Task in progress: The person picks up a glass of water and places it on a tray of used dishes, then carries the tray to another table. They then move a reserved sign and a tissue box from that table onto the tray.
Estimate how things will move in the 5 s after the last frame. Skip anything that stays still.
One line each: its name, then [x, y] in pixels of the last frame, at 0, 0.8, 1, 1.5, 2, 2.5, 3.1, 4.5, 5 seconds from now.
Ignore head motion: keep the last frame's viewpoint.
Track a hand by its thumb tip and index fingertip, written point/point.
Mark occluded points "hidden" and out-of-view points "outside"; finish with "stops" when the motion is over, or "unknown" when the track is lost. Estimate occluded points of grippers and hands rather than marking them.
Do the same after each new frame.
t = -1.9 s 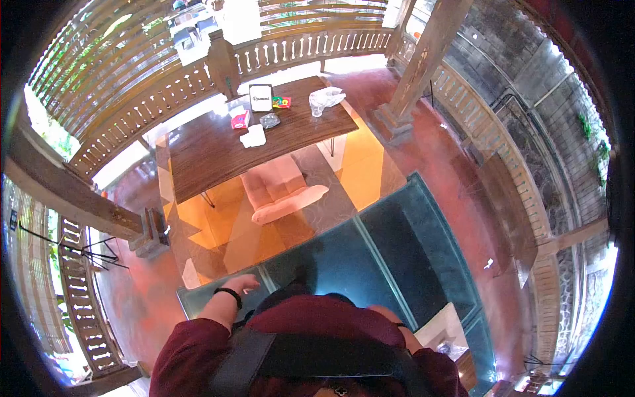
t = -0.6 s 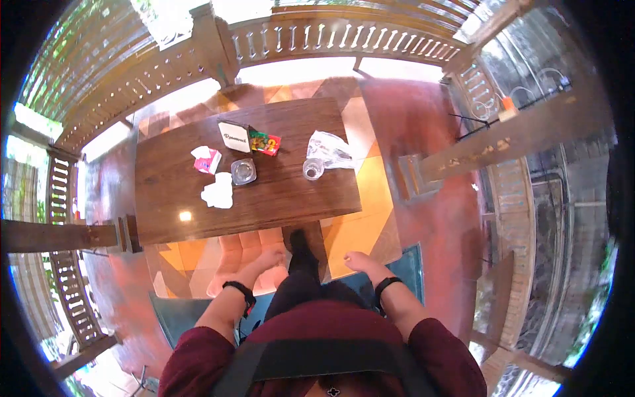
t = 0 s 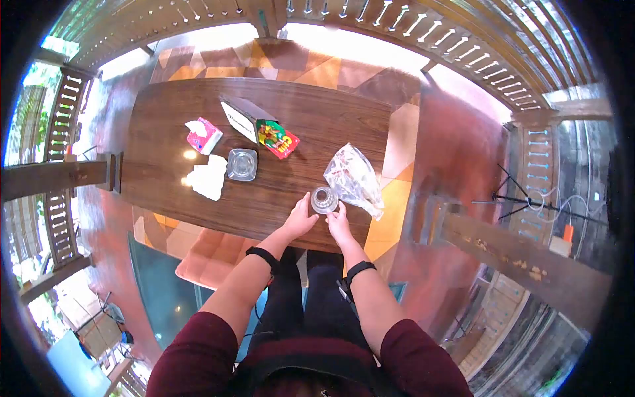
clear drinking glass: [323, 200] [315, 225] [288, 268] outside outside outside outside outside outside
left hand: [316, 216]/[307, 194] [309, 251]/[295, 218] [295, 300]/[261, 265] outside outside outside outside outside outside
right hand: [327, 212]/[339, 202] [324, 227]/[317, 209] [299, 273]/[284, 252] outside outside outside outside outside outside

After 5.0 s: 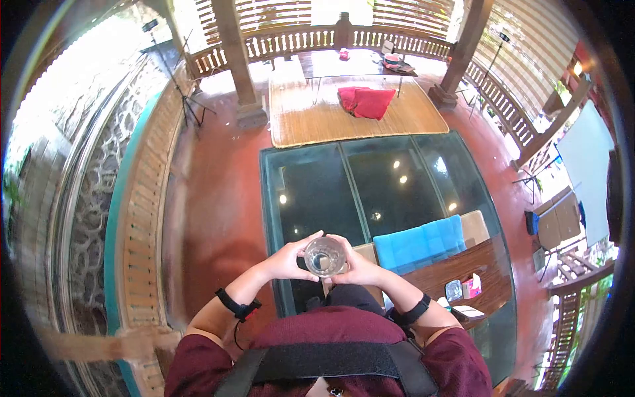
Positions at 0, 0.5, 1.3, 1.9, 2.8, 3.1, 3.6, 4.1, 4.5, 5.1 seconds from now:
clear drinking glass: [324, 256] [359, 145] [388, 70] [424, 58] [420, 43] [419, 44] [408, 53] [403, 58] stops
left hand: [317, 279]/[322, 231] [353, 150]/[358, 128] [382, 65]/[388, 60] [421, 52]/[422, 49] [418, 38]/[415, 36] [413, 41]/[410, 40] [406, 52]/[402, 51] [405, 57]/[401, 54] [404, 56]/[400, 53] [379, 49]/[376, 51]
right hand: [331, 281]/[329, 235] [366, 149]/[366, 125] [389, 66]/[393, 60] [425, 55]/[428, 52] [420, 40]/[422, 38] [419, 42]/[420, 39] [409, 51]/[409, 49] [404, 56]/[405, 54] [404, 57]/[404, 53] [387, 46]/[387, 46]

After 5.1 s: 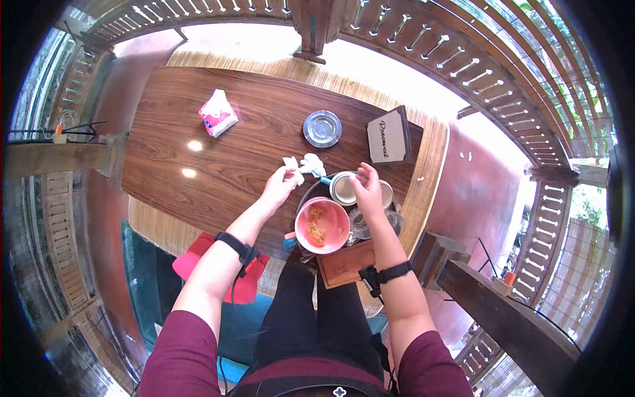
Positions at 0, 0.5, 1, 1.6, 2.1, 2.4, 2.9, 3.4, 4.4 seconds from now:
round glass ashtray: [322, 129] [322, 128] [326, 128] [360, 253] [369, 263] [370, 258] [371, 255] stops
left hand: [298, 179]/[296, 170] [309, 139]/[300, 131] [310, 137]/[309, 133] [341, 260]/[342, 252] [325, 280]/[317, 271] [328, 281]/[325, 271] [327, 276]/[323, 267] [326, 271]/[321, 258] [321, 288]/[319, 277]
right hand: [352, 177]/[361, 165] [326, 163]/[336, 154] [348, 161]/[353, 153] [381, 258]/[379, 254] [385, 267]/[384, 263] [387, 260]/[389, 257] [386, 260]/[386, 257] [392, 257]/[391, 253] [384, 279]/[392, 264]

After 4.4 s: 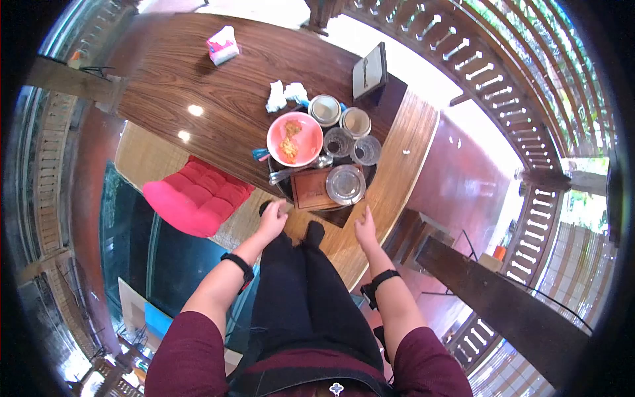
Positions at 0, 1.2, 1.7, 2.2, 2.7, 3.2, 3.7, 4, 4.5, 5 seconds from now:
left hand: [285, 215]/[284, 202] [252, 383]/[253, 378] [250, 393]/[253, 390] outside/[209, 395] outside [177, 394]/[181, 392] [161, 379]/[164, 379] stops
right hand: [357, 220]/[367, 206] [246, 326]/[245, 319] [196, 350]/[197, 343] [152, 350]/[152, 345] [145, 364]/[145, 360] [144, 368]/[144, 364] [148, 368]/[147, 366] [150, 367]/[148, 363] [151, 368]/[151, 366] [145, 378]/[146, 377]

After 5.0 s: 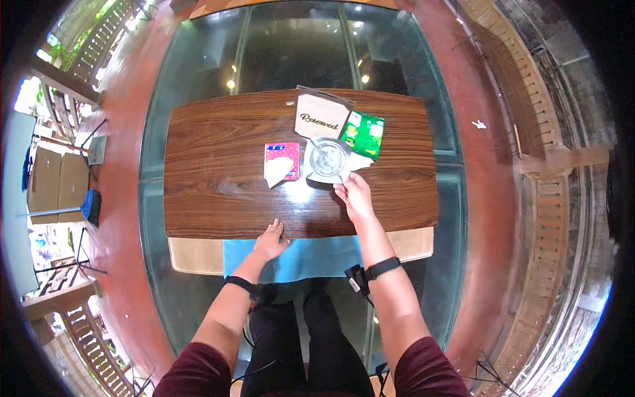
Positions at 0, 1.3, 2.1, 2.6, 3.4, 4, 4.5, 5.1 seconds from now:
square glass ashtray: [327, 161] hidden hidden hidden outside outside outside outside
left hand: [288, 241]/[281, 223] outside outside outside outside outside outside outside
right hand: [345, 176]/[343, 172] outside outside outside outside outside outside outside

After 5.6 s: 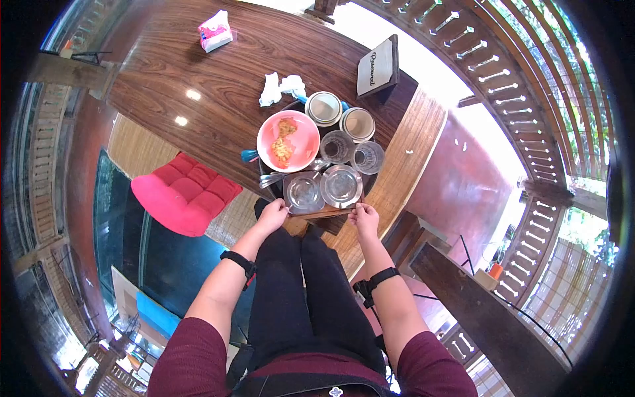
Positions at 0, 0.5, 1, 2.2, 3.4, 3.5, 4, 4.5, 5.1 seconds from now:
round glass ashtray: [341, 187] [343, 187] [344, 187] [268, 358] hidden hidden hidden hidden hidden
square glass ashtray: [304, 193] [305, 191] [301, 195] [234, 341] hidden hidden hidden hidden hidden
left hand: [286, 208]/[284, 210] [288, 205]/[288, 209] [287, 204]/[285, 211] [264, 381]/[270, 377] outside outside outside outside outside
right hand: [358, 203]/[356, 205] [357, 202]/[355, 206] [359, 203]/[354, 209] [263, 371]/[269, 361] [180, 362]/[181, 357] [188, 383]/[189, 379] outside outside outside

